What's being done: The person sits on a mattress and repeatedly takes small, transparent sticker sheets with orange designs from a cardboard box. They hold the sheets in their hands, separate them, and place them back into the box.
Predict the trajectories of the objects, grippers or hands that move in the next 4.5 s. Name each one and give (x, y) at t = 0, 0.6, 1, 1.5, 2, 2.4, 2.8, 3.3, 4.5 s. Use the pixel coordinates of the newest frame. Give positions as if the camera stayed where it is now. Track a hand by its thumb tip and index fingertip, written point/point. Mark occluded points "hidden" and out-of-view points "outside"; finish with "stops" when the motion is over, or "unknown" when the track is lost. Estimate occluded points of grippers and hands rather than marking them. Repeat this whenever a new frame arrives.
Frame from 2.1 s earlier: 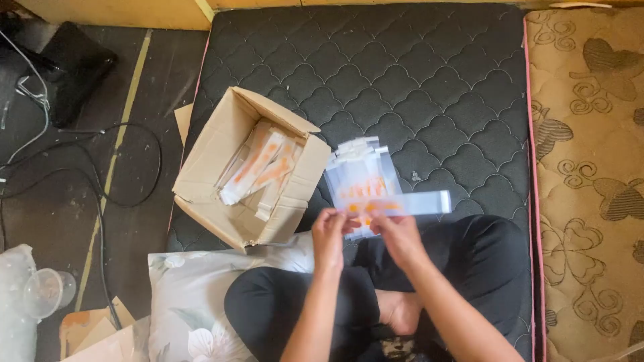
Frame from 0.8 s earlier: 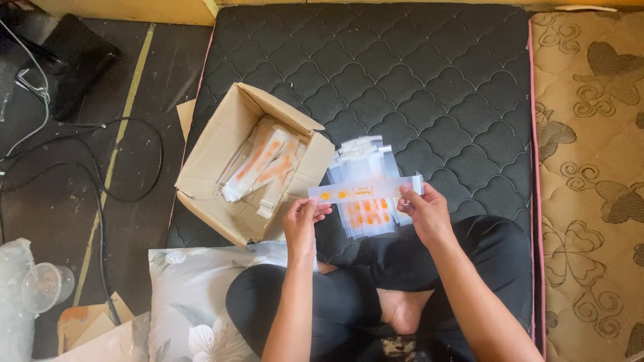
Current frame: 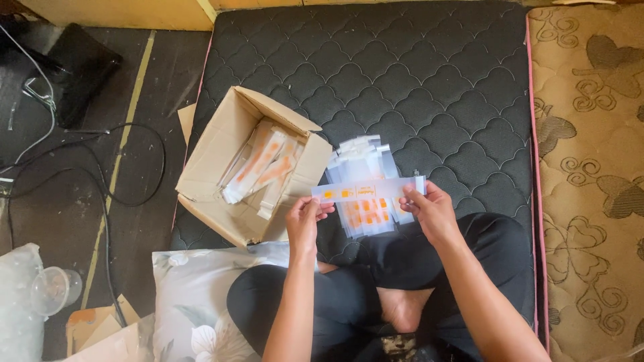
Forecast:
transparent sheet with orange print: (368, 189) (389, 210) (371, 219) (359, 211) (354, 210) (354, 210) (355, 210) (366, 216) (357, 207)
left hand: (316, 199)/(321, 196) (347, 216)/(349, 202) (356, 194)/(358, 192) (337, 172)/(338, 170) (334, 169)/(335, 168) (336, 168)/(337, 167) (336, 169)/(337, 168) (350, 221)/(356, 212) (336, 167)/(337, 167)
right hand: (406, 187)/(407, 187) (394, 189)/(396, 184) (365, 206)/(369, 198) (368, 236)/(370, 225) (369, 251)/(370, 239) (369, 251)/(370, 240) (371, 252)/(370, 248) (374, 229)/(369, 227) (378, 234)/(368, 234)

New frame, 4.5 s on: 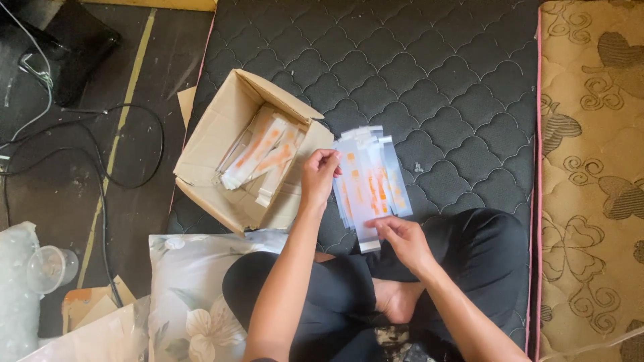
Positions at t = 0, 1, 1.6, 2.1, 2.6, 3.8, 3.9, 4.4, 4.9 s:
transparent sheet with orange print: (358, 196) (354, 196) (359, 189) (375, 210) (379, 200) (367, 189) (367, 189) (383, 197) (372, 212)
left hand: (338, 155)/(339, 155) (337, 156)/(338, 155) (322, 164)/(319, 157) (354, 215)/(355, 208) (329, 208)/(333, 207) (315, 195)/(320, 191) (315, 196)/(320, 190) (336, 217)/(338, 218) (372, 194)/(369, 195)
right hand: (378, 224)/(368, 224) (373, 240)/(365, 241) (388, 223)/(399, 220) (381, 208)/(376, 212) (381, 195)/(383, 200) (411, 184)/(412, 186) (411, 183)/(413, 186) (408, 183)/(405, 181) (371, 200)/(371, 199)

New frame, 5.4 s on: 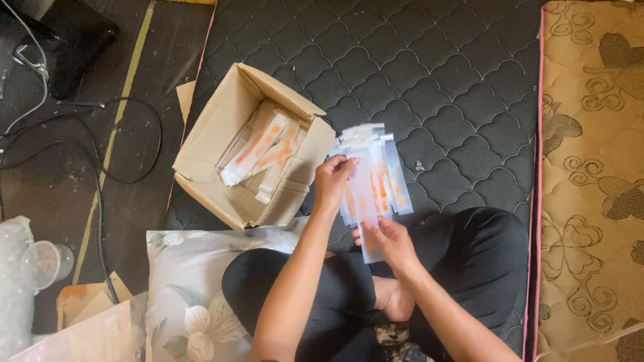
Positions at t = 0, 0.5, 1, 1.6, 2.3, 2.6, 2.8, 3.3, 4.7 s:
transparent sheet with orange print: (366, 206) (369, 200) (370, 200) (369, 199) (394, 207) (381, 199) (378, 193) (360, 186) (363, 206)
left hand: (355, 161)/(354, 164) (358, 153)/(356, 156) (360, 153)/(357, 157) (356, 153)/(356, 156) (352, 203)/(353, 203) (341, 202)/(342, 202) (330, 200)/(331, 199) (312, 192)/(313, 193) (313, 235)/(310, 229)
right hand: (362, 223)/(357, 225) (374, 238)/(369, 238) (374, 238)/(367, 238) (374, 237)/(369, 238) (377, 211)/(377, 212) (367, 202)/(368, 200) (382, 193)/(384, 194) (407, 181)/(407, 181) (412, 189)/(415, 187)

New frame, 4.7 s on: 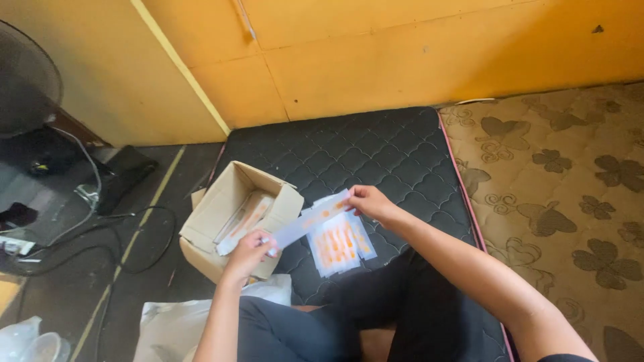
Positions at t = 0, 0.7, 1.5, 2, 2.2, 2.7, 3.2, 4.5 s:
transparent sheet with orange print: (311, 218) (332, 249) (322, 234) (319, 232) (319, 232) (316, 232) (335, 223) (316, 226)
left hand: (276, 242)/(275, 241) (317, 220)/(318, 217) (305, 208)/(307, 210) (303, 206)/(304, 203) (303, 206)/(305, 203) (304, 209)/(305, 206) (331, 231)/(333, 228) (307, 211)/(308, 210)
right hand: (343, 203)/(346, 202) (324, 212)/(326, 210) (329, 246)/(329, 241) (329, 256)/(330, 251) (328, 257)/(329, 253) (322, 251)/(324, 250) (338, 209)/(333, 210) (321, 234)/(327, 256)

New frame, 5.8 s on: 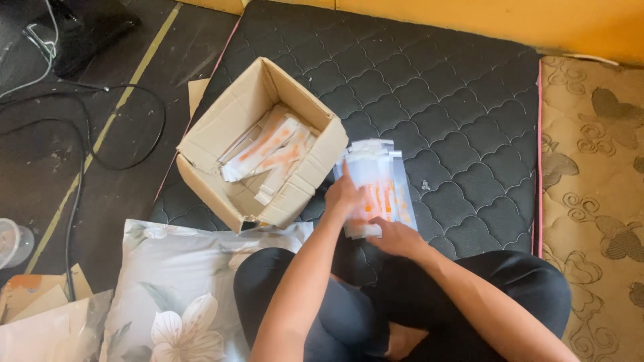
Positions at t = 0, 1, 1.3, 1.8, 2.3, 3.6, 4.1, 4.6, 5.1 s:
transparent sheet with orange print: (281, 159) (286, 160) (285, 167) (255, 146) (355, 174) (369, 181) (374, 184) (374, 188) (396, 203)
left hand: (368, 186)/(353, 178) (279, 172)/(274, 171) (279, 181)/(273, 171) (246, 148)/(241, 143) (348, 170)/(348, 173) (333, 178)/(336, 182) (336, 182)/(340, 183) (336, 185)/(338, 185) (369, 227)/(366, 226)
right hand: (368, 237)/(373, 225) (302, 170)/(277, 152) (305, 171)/(299, 166) (270, 143)/(270, 134) (362, 195)/(372, 181) (421, 184)/(419, 179) (426, 189)/(423, 184) (425, 193)/(422, 187) (421, 182)/(419, 178)

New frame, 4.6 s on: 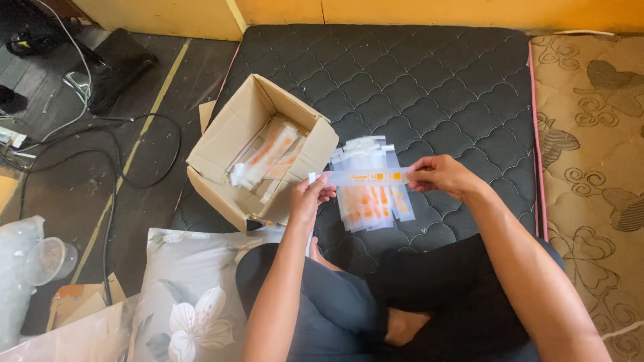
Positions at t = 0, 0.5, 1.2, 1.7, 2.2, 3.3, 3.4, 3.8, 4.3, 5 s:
transparent sheet with orange print: (362, 178) (384, 190) (379, 204) (359, 200) (355, 197) (373, 158) (388, 164) (397, 169) (417, 194) (381, 163)
left hand: (325, 177)/(329, 177) (361, 215)/(360, 215) (370, 173)/(373, 173) (347, 161)/(349, 160) (343, 159)/(345, 159) (338, 166)/(330, 162) (352, 171)/(345, 169) (363, 179)/(357, 185) (385, 194)/(374, 195) (331, 168)/(331, 165)
right hand: (410, 177)/(408, 172) (402, 166)/(401, 163) (378, 188)/(382, 174) (366, 222)/(369, 215) (362, 228)/(365, 228) (409, 167)/(409, 163) (431, 155)/(420, 151) (464, 167)/(400, 163) (385, 185)/(378, 191) (414, 160)/(416, 164)

